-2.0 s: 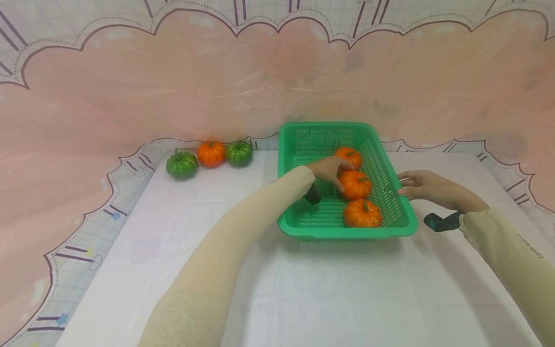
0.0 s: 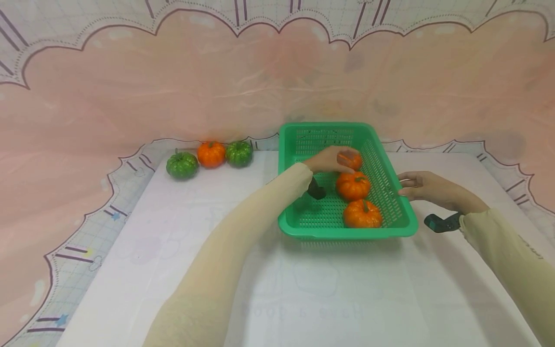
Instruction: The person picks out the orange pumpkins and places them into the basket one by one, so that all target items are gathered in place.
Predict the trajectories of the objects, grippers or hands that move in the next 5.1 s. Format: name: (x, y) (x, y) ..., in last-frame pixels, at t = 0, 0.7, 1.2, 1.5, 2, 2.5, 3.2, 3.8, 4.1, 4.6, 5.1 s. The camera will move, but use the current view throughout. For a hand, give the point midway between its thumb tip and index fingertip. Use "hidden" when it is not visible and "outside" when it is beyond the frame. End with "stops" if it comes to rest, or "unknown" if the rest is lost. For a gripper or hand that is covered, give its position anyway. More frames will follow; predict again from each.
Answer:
left hand: (351, 163) (351, 151) (345, 141) (337, 135) (319, 127) (295, 124) (261, 125) (232, 128) (220, 130) (208, 137) (205, 139)

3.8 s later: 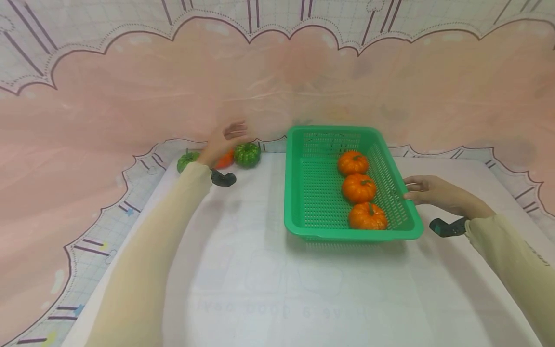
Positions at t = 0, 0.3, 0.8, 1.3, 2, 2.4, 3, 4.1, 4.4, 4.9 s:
left hand: (242, 129) (229, 132) (217, 138) (215, 140) (216, 142) (216, 143) (217, 146) (219, 150) stops

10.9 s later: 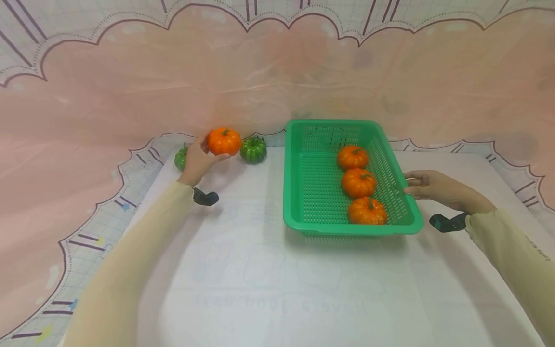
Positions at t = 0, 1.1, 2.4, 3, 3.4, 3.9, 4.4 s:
orange pumpkin: (225, 143) (244, 135) (303, 132) (326, 141) (330, 147) (330, 153) (330, 159)
left hand: (217, 141) (235, 133) (296, 130) (320, 139) (324, 144) (325, 150) (323, 156)

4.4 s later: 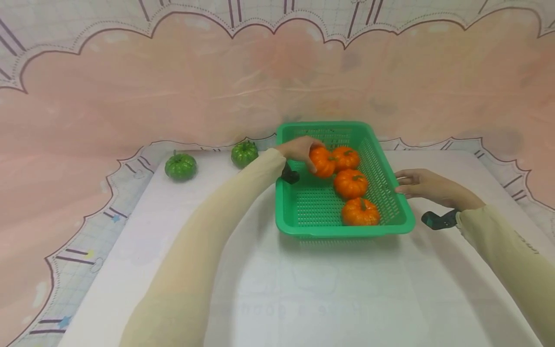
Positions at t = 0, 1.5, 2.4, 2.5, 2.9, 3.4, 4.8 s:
orange pumpkin: (322, 162) (320, 172) stops

